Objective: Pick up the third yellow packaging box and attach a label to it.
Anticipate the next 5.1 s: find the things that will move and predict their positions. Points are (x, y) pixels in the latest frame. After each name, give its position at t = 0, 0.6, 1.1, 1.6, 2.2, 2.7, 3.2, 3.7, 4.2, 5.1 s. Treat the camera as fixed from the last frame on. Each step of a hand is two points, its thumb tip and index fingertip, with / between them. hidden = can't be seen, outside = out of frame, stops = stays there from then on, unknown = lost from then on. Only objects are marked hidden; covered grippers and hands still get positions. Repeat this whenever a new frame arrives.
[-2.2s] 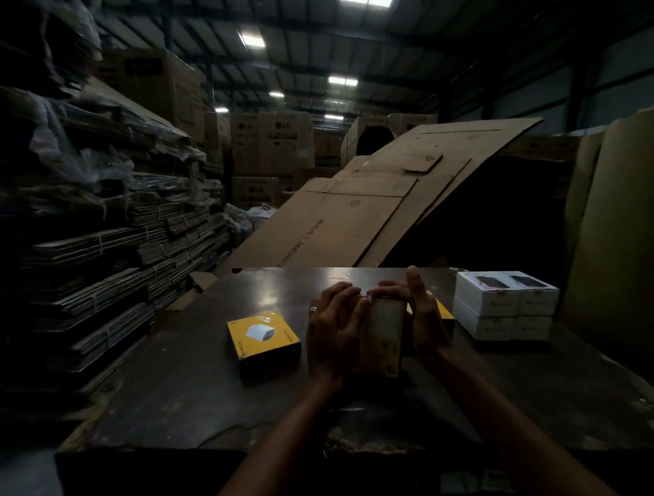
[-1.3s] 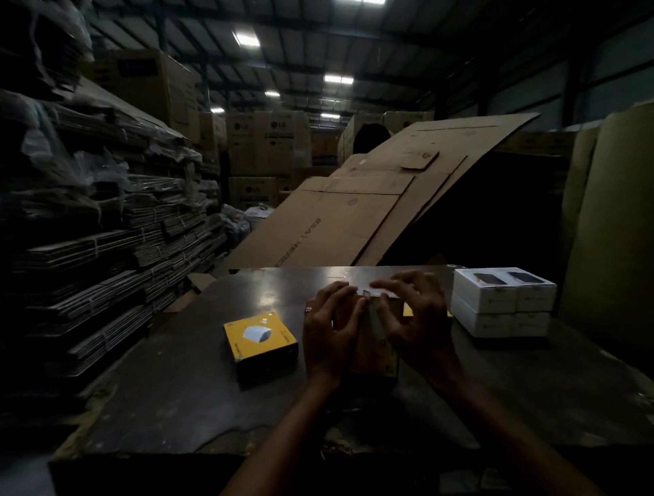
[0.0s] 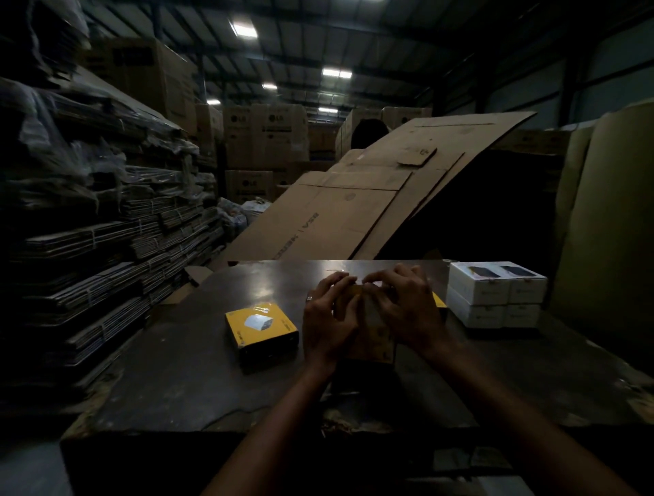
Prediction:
yellow packaging box: (371, 323) (372, 321) (363, 312) (361, 313) (354, 325) (352, 320) stops
left hand: (357, 296)/(355, 274) (352, 299)/(352, 277) (331, 302)/(323, 295) (357, 330)/(324, 282) (335, 326)/(341, 284) (329, 316)/(328, 270) stops
right hand: (366, 287)/(364, 281) (378, 334)/(396, 300) (389, 324)/(396, 285) (370, 298)/(404, 234) (355, 310)/(367, 267) (353, 302)/(352, 282) (348, 292)/(345, 277) (345, 278)/(345, 280) (343, 272)/(354, 271) (350, 280)/(345, 278)

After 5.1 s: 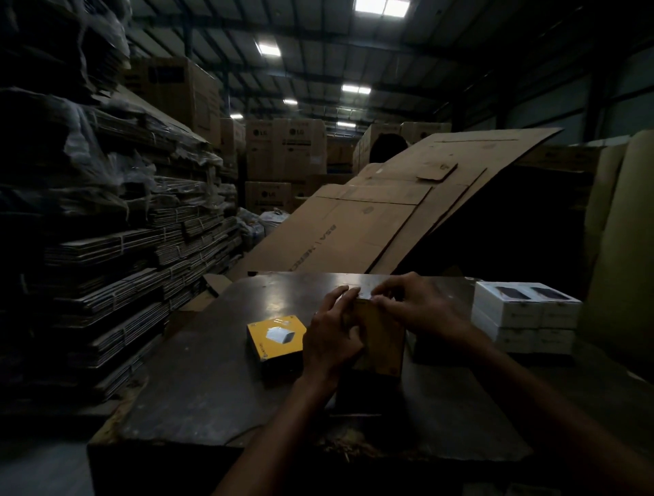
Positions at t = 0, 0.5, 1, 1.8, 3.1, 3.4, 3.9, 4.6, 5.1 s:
right hand: (376, 297)/(370, 294) (378, 299)/(372, 296) (380, 302)/(373, 296) (375, 294)/(373, 300) (374, 292)/(370, 294) (378, 291)/(372, 295) (375, 295)/(374, 295) (370, 299)/(372, 297) (375, 302)/(372, 260)

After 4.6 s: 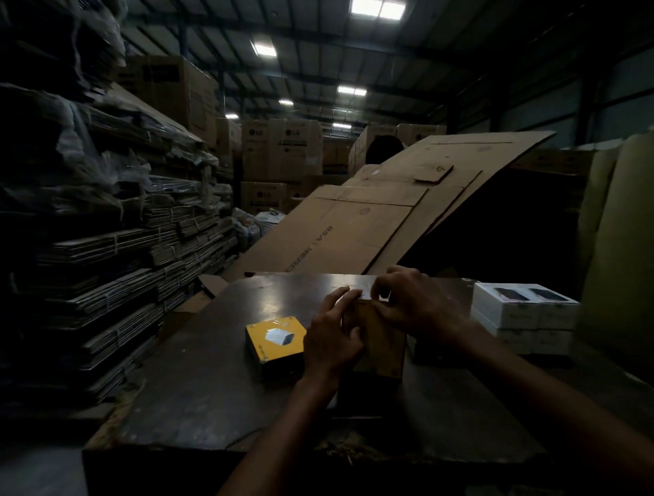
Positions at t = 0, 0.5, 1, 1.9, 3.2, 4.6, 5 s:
yellow packaging box: (377, 337) (377, 335) (378, 330) (377, 330) (377, 334) (380, 363) (394, 336)
left hand: (354, 330)/(359, 287) (357, 329)/(361, 287) (355, 331)/(362, 289) (354, 333)/(361, 291) (356, 333)/(359, 290) (380, 394)/(358, 355) (384, 378)/(362, 330)
right hand: (372, 300)/(373, 298) (377, 304)/(373, 261) (381, 320)/(379, 295) (383, 321)/(377, 276) (378, 303)/(378, 301) (400, 396)/(396, 357) (416, 381)/(415, 338)

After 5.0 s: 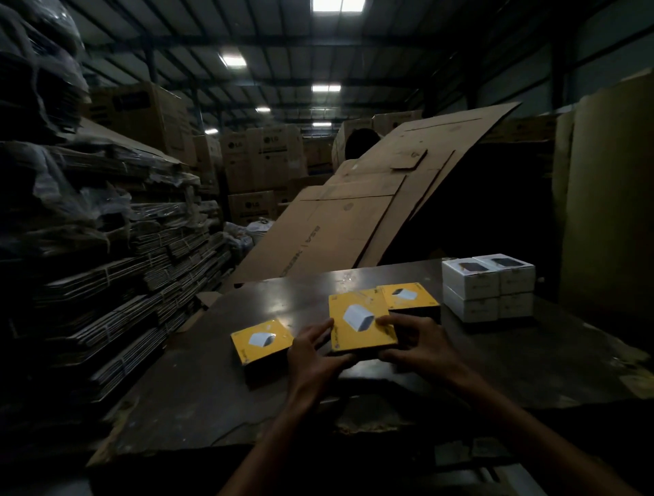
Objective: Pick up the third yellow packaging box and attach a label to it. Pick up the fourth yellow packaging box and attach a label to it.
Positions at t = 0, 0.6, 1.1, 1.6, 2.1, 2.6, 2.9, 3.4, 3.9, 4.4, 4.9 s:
yellow packaging box: (362, 322) (399, 280) (405, 287) stops
yellow packaging box: (263, 348) (263, 348) (263, 348) (263, 348) (263, 348) (263, 348) (266, 346) (268, 341) (294, 314) (301, 325) (299, 334)
left hand: (354, 362)/(332, 321) (400, 302)/(377, 280) (397, 311)/(389, 283) (399, 308)/(389, 289) (397, 314)/(383, 294) (305, 316)/(303, 300) (253, 340)/(244, 324) (250, 351)/(238, 338) (282, 299)/(289, 306) (282, 310)/(270, 286) (262, 324)/(270, 306)
right hand: (383, 360)/(378, 321) (418, 296)/(417, 268) (425, 304)/(425, 279) (426, 304)/(426, 277) (423, 307)/(431, 273) (349, 307)/(345, 290) (297, 332)/(297, 328) (276, 338)/(290, 319) (278, 346)/(300, 288) (314, 321)/(328, 287) (314, 317)/(326, 290)

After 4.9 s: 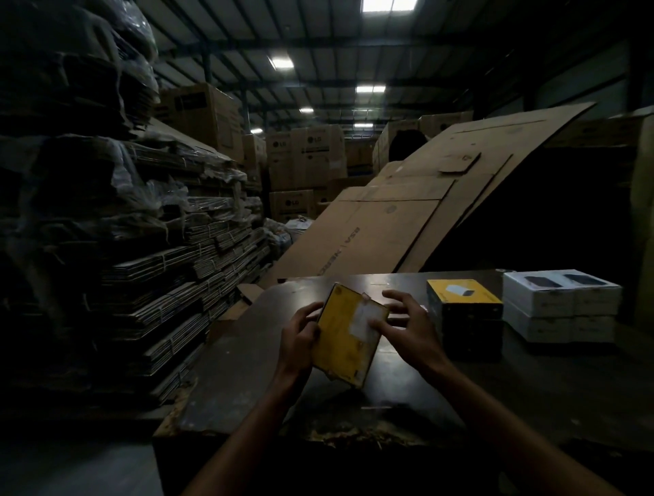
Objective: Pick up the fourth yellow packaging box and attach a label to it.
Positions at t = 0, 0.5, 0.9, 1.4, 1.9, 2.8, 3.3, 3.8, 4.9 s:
yellow packaging box: (349, 335) (362, 338) stops
left hand: (318, 322)/(325, 305) (350, 338)/(332, 315) (353, 321)/(345, 295) (348, 328)/(342, 295) (349, 326)/(344, 297) (349, 326)/(344, 298) (350, 325)/(343, 298) stops
right hand: (369, 320)/(383, 293) (383, 319)/(390, 283) (382, 318)/(378, 283) (356, 309)/(357, 304) (361, 305)/(357, 304) (362, 302)/(358, 304) (372, 288)/(366, 295) (367, 301)/(365, 293) (354, 293)/(328, 268)

